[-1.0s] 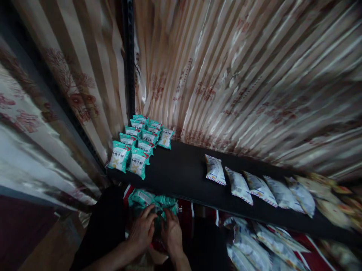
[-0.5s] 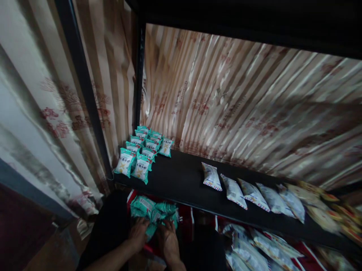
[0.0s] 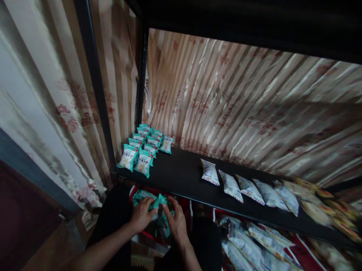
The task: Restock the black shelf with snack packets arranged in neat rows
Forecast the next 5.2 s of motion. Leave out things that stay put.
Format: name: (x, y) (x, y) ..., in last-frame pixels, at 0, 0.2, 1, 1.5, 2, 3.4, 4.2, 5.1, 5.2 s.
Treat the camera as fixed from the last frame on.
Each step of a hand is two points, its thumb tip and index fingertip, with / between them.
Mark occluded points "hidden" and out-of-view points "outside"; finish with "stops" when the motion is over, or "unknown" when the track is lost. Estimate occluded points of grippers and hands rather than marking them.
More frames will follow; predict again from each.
teal snack packet: (158, 205) (161, 199) (172, 203) (171, 186) (171, 156) (167, 148) stops
left hand: (154, 210)/(156, 204) (156, 197)/(156, 195) (157, 204)/(168, 202) (156, 194)/(168, 186) (170, 171)/(170, 161) (168, 173)/(173, 171) (150, 215)/(154, 210) (159, 188)/(158, 191) (162, 188)/(161, 192)
right hand: (165, 206)/(167, 199) (171, 199)/(177, 191) (187, 189)/(171, 191) (177, 181)/(176, 177) (173, 155)/(175, 153) (175, 169)/(176, 167) (160, 219)/(153, 219) (156, 209)/(158, 199) (159, 207)/(161, 198)

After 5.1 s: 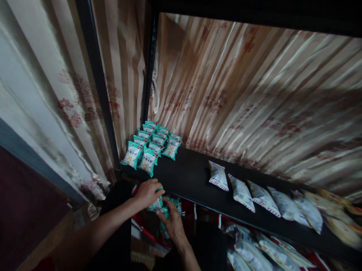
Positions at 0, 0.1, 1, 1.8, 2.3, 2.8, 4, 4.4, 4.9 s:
teal snack packet: (157, 201) (159, 203) (166, 196) (173, 154) (179, 154) (178, 166) (173, 151) (173, 151) (170, 152)
left hand: (163, 190)/(161, 193) (166, 191)/(165, 194) (164, 174)/(160, 181) (166, 175)/(170, 163) (168, 171)/(167, 160) (169, 169)/(169, 157) (169, 169)/(169, 160) (168, 167)/(168, 158) (164, 192)/(171, 193)
right hand: (159, 212)/(161, 200) (162, 210)/(165, 200) (166, 205)/(172, 194) (175, 159)/(178, 155) (182, 157)/(186, 158) (181, 178)/(177, 180) (173, 154)/(179, 153) (172, 154)/(178, 153) (179, 173)/(181, 170)

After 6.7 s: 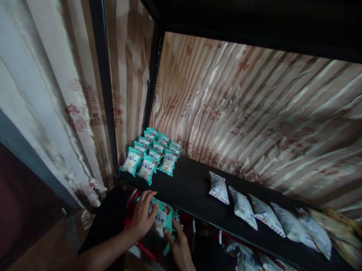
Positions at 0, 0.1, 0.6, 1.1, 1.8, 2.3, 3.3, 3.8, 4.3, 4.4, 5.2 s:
teal snack packet: (162, 217) (161, 214) (160, 200) (170, 173) (167, 165) stops
teal snack packet: hidden hidden hidden hidden hidden hidden (157, 220) (156, 225) (157, 220) (159, 214) (165, 194)
left hand: (156, 203)/(157, 195) (153, 204)/(152, 192) (153, 199)/(152, 188) (162, 187)/(164, 177) (158, 188)/(163, 178) (147, 187)/(153, 177) (152, 229)/(155, 217) (152, 235)/(157, 223) (157, 208)/(155, 207) (155, 203)/(153, 202) (169, 211)/(165, 197)
right hand: (166, 229)/(168, 218) (169, 223)/(168, 212) (166, 210)/(164, 202) (171, 180)/(173, 180) (167, 174)/(171, 172) (166, 175)/(172, 173) (158, 229)/(160, 223) (158, 228)/(156, 225) (167, 209)/(167, 204) (167, 209)/(168, 200) (163, 214)/(171, 200)

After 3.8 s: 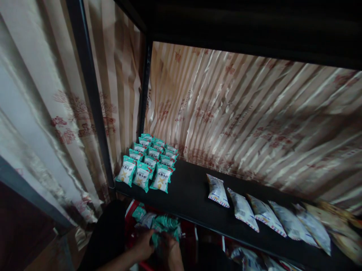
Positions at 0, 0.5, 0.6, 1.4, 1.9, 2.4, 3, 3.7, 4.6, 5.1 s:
teal snack packet: (156, 237) (156, 233) (158, 226) (162, 203) (161, 216) (165, 195) (165, 184) (163, 183) (161, 182) (160, 184)
left hand: (152, 249)/(157, 235) (156, 219)/(153, 218) (153, 214)/(151, 214) (168, 223)/(163, 207) (162, 219)/(163, 208) (154, 207)/(155, 196) (152, 204)/(156, 191) (152, 204)/(155, 191) (151, 207)/(156, 192) (148, 236)/(154, 226)
right hand: (159, 240)/(157, 237) (166, 220)/(167, 214) (166, 220)/(167, 209) (162, 226)/(170, 210) (167, 225)/(170, 213) (165, 202)/(171, 193) (164, 190)/(169, 184) (161, 191)/(165, 185) (160, 189)/(169, 182) (162, 226)/(159, 225)

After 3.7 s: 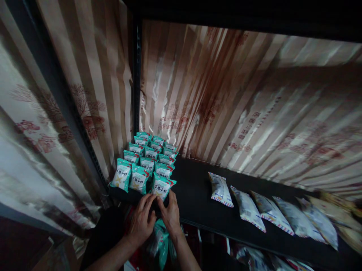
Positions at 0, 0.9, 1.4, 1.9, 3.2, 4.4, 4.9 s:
teal snack packet: hidden hidden hidden (159, 237) (162, 251) (190, 232) (186, 239)
left hand: (151, 212)/(154, 197) (150, 214)/(155, 197) (148, 246)/(155, 233) unknown
right hand: (160, 197)/(164, 189) (159, 195)/(168, 185) (163, 235)/(160, 233) (162, 245)/(162, 236) (176, 261)/(175, 250) (200, 247)/(195, 231) (197, 252)/(202, 229)

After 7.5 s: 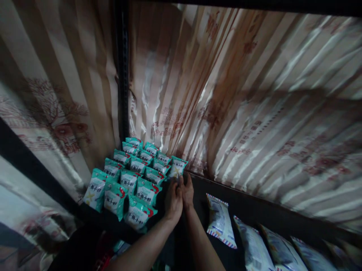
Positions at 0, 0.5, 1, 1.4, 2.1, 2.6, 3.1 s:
left hand: (178, 190)/(179, 184) outside outside/(134, 263) outside/(148, 257) outside outside/(142, 257) outside/(156, 260)
right hand: (181, 177)/(185, 175) (162, 266)/(160, 256) outside/(154, 260) (152, 262)/(152, 259) outside outside outside

